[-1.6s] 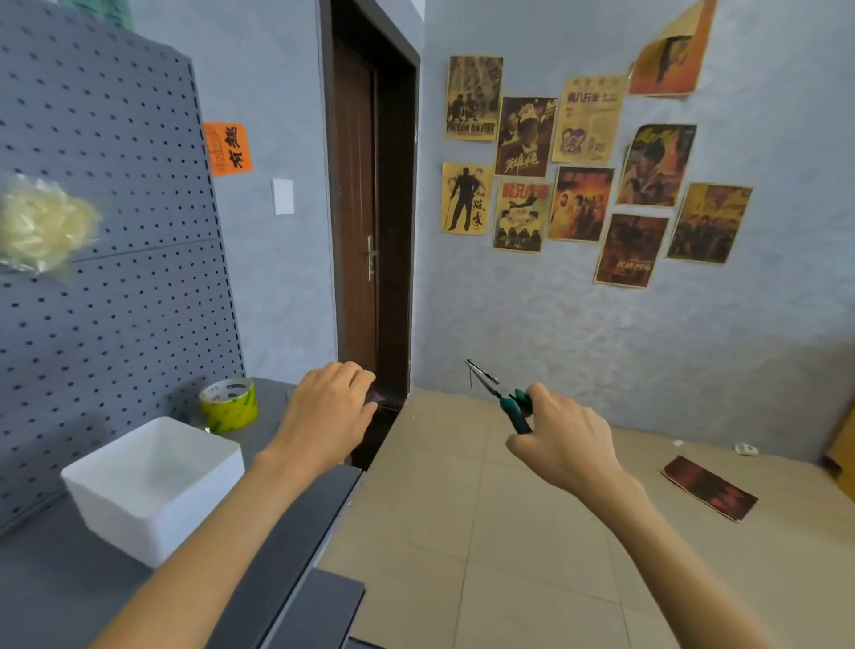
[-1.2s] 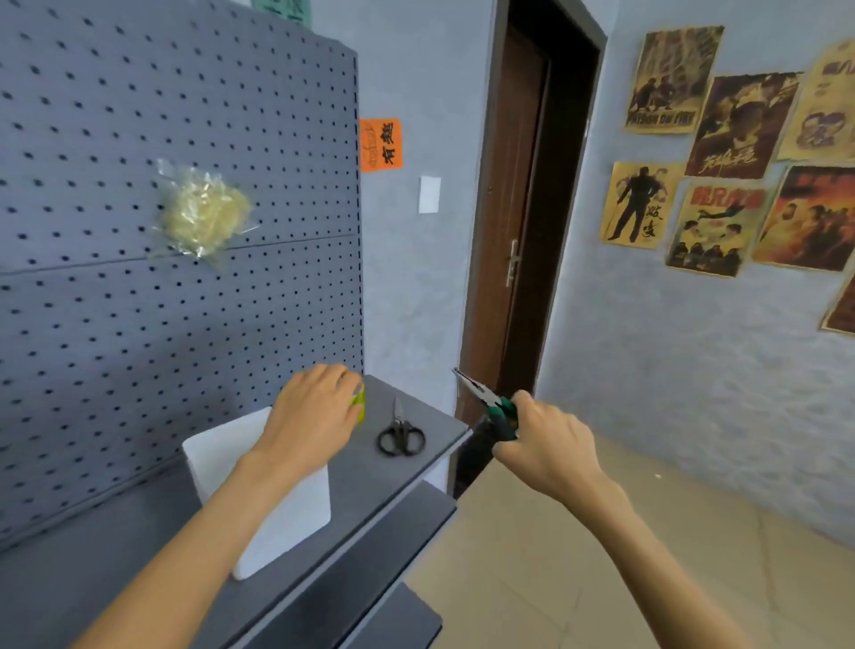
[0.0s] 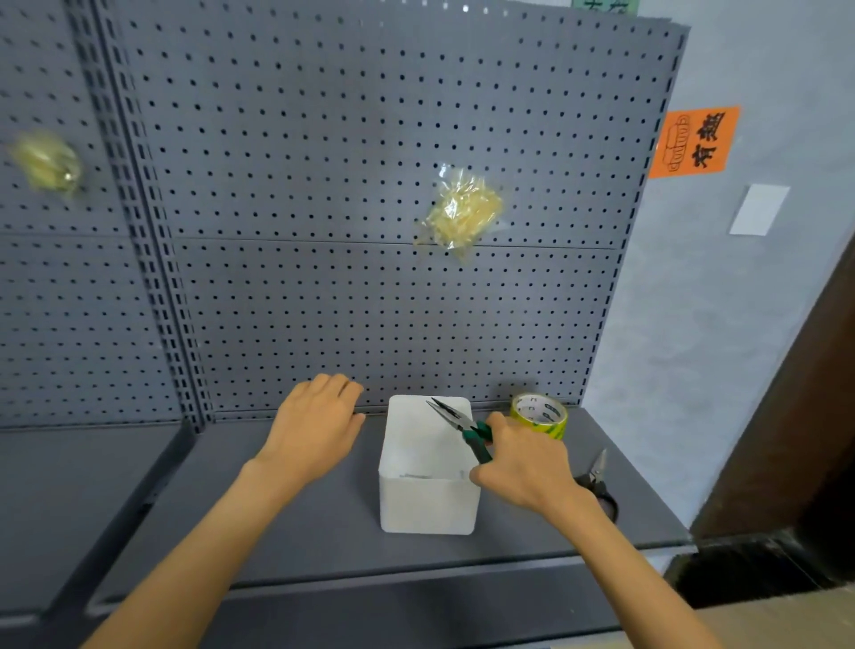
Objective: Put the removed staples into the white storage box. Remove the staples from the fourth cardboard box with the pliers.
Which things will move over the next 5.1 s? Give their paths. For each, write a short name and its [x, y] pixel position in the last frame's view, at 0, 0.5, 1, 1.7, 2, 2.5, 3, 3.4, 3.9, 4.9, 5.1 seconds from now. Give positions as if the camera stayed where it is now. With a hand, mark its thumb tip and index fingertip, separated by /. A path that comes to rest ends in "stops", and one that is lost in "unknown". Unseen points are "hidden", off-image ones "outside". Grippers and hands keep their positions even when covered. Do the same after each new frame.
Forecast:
green-handled needle-nose pliers: [466, 427] [390, 409] [115, 468] outside outside outside outside outside outside outside outside
left hand: [348, 430]/[347, 403] [271, 427]/[267, 404] outside outside outside outside outside outside outside outside outside
right hand: [478, 463]/[492, 438] [401, 444]/[418, 419] [136, 511]/[154, 479] outside outside outside outside outside outside outside outside

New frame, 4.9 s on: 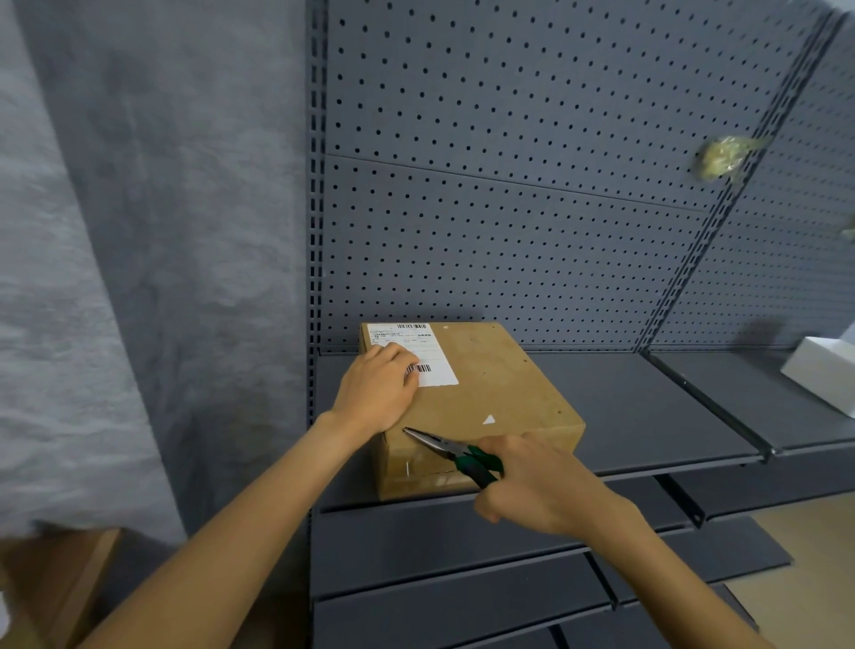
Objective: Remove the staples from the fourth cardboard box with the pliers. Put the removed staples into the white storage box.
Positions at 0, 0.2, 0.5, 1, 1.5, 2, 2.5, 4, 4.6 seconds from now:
green-handled needle-nose pliers: [461, 454] [457, 452] [458, 450] [456, 452] [487, 380] [591, 382] outside outside outside
thin metal nail-like staple: [405, 430] [405, 430] [403, 427] [401, 427] [438, 357] [543, 355] [826, 374] outside outside
left hand: [416, 364]/[418, 352] [416, 364]/[418, 351] [417, 365]/[419, 352] [416, 364]/[418, 352] [415, 366]/[414, 357] [495, 351]/[498, 337] [732, 374]/[734, 363] outside outside
right hand: [489, 508]/[502, 484] [481, 511]/[496, 483] [479, 505]/[494, 481] [477, 512]/[493, 487] [492, 428]/[509, 418] [597, 416]/[616, 404] outside outside outside

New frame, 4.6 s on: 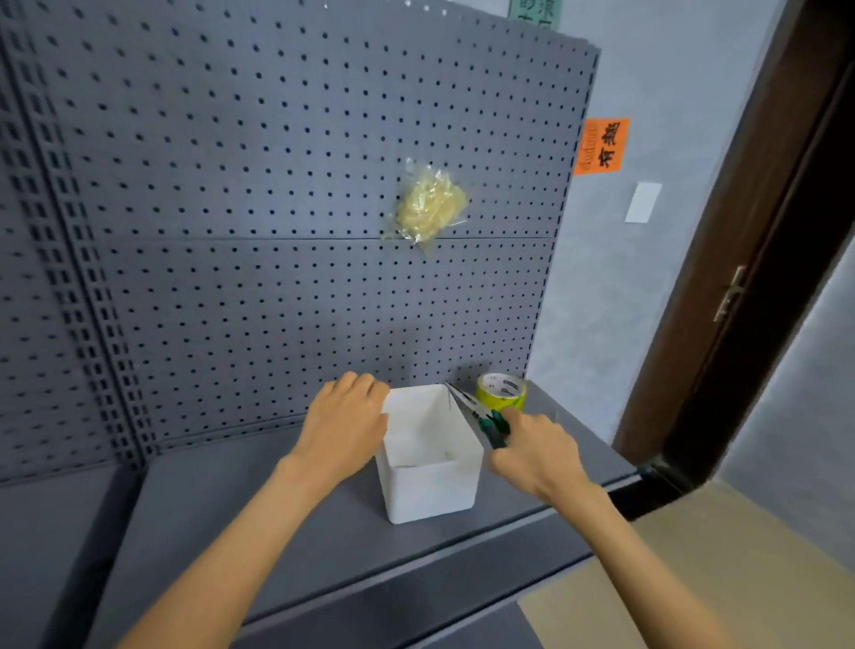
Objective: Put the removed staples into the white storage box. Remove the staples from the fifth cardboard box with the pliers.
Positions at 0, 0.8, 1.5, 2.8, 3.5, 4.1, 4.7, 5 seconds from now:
green-handled needle-nose pliers: [485, 415] [459, 399] [103, 566] hidden outside outside outside outside
thin metal nail-like staple: [449, 399] [454, 451] hidden hidden hidden hidden hidden hidden
left hand: [371, 425]/[374, 408] [356, 431]/[355, 410] outside unknown
right hand: [504, 456]/[510, 437] [477, 429]/[486, 410] [160, 599]/[164, 559] unknown

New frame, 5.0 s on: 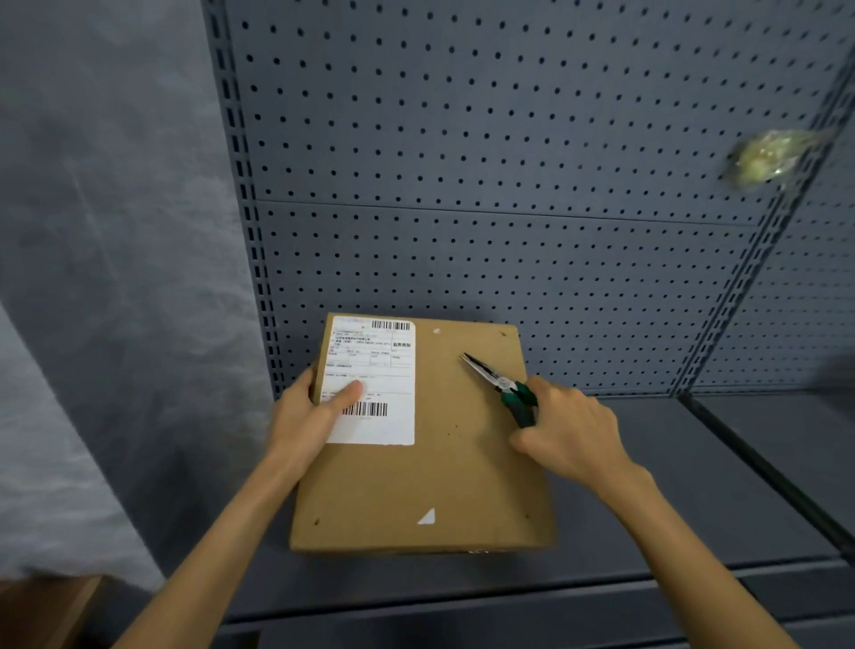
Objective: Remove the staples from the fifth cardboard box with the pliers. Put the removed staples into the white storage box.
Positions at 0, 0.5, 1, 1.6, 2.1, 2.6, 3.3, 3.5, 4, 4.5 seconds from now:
green-handled needle-nose pliers: [508, 388] [521, 382] [520, 377] [519, 375] [485, 394] [498, 399] [676, 471] [757, 489] outside outside
cardboard box with white shipping label: [423, 436] [424, 425] [424, 423] [426, 421] [410, 462] [384, 446] stops
small metal staple: hidden [468, 347] [466, 348] [472, 340] [437, 359] [450, 363] [623, 413] [706, 425] outside outside
left hand: [361, 385]/[348, 368] [364, 381]/[346, 355] [364, 382]/[345, 353] [365, 378]/[349, 355] [350, 406]/[341, 410] [348, 407]/[326, 381] [508, 429]/[506, 400] [562, 435]/[561, 404] outside outside
right hand: [525, 430]/[532, 406] [543, 419]/[549, 393] [551, 413]/[548, 388] [546, 415]/[546, 391] [508, 427]/[507, 404] [524, 437]/[523, 417] [697, 510]/[703, 486] [783, 539]/[797, 521] outside outside

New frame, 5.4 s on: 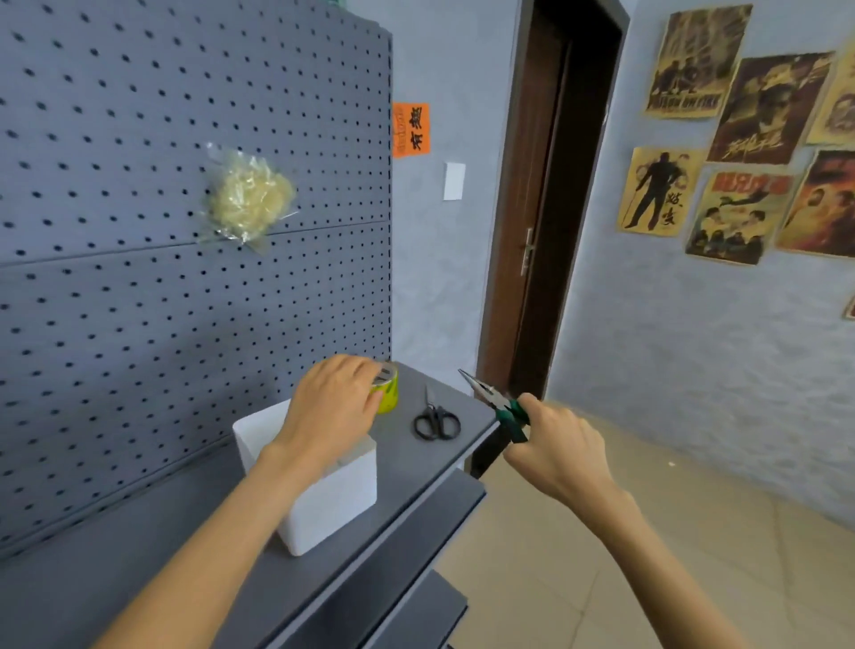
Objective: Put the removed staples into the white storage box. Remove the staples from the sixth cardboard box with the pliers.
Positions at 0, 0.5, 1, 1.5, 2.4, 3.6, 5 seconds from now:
green-handled needle-nose pliers: [501, 405] [362, 401] [347, 402] [239, 447] hidden hidden hidden
small metal staple: [461, 371] [314, 388] hidden hidden hidden hidden hidden
left hand: [369, 407]/[370, 383] [242, 407]/[234, 383] [220, 444]/[209, 417] outside unknown
right hand: [515, 444]/[519, 428] [393, 417]/[381, 402] [370, 423]/[371, 406] [278, 475]/[281, 447] unknown

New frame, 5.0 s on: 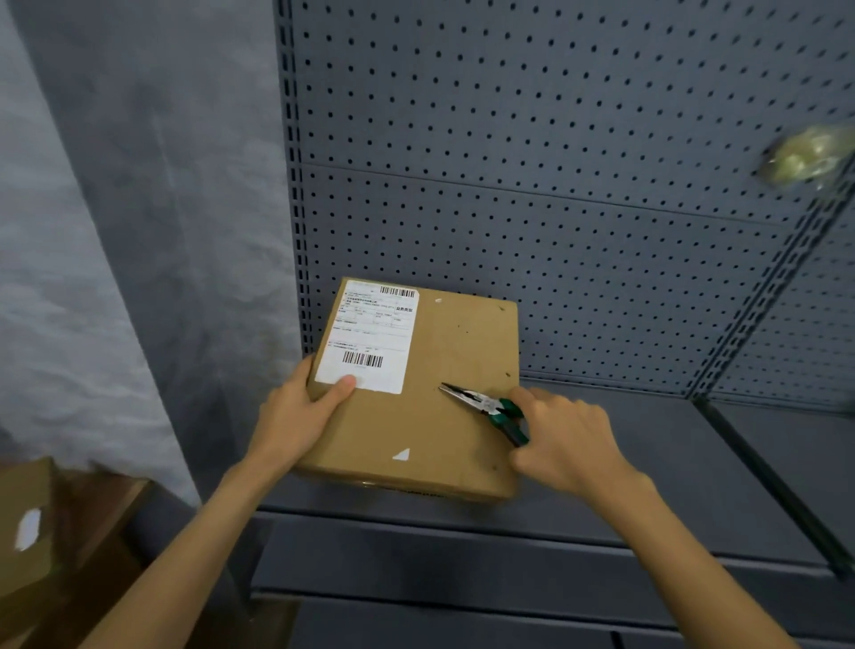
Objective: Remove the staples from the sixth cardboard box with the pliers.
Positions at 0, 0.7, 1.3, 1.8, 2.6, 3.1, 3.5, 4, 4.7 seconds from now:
green-handled needle-nose pliers: [492, 407] [498, 395] [501, 391] [500, 390] [497, 373] [497, 372] [500, 368] [491, 376] [504, 388]
cardboard box with white shipping label: [417, 391] [419, 391] [422, 393] [421, 393] [423, 394] [422, 395] [422, 397] [406, 410] [409, 407]
small metal staple: [438, 389] [438, 389] [438, 389] [438, 389] [438, 389] [442, 387] [443, 378] [434, 371] [453, 361]
left hand: [353, 371]/[331, 351] [357, 372]/[330, 346] [359, 374]/[335, 345] [360, 372]/[336, 345] [360, 373]/[335, 344] [360, 368]/[336, 344] [362, 370]/[337, 346] [352, 374]/[323, 368] [360, 369]/[352, 357]
right hand: [519, 436]/[510, 401] [537, 418]/[517, 384] [542, 407]/[521, 385] [543, 410]/[519, 384] [542, 372]/[519, 363] [545, 374]/[520, 366] [542, 376]/[524, 366] [520, 393]/[505, 381] [531, 416]/[525, 400]

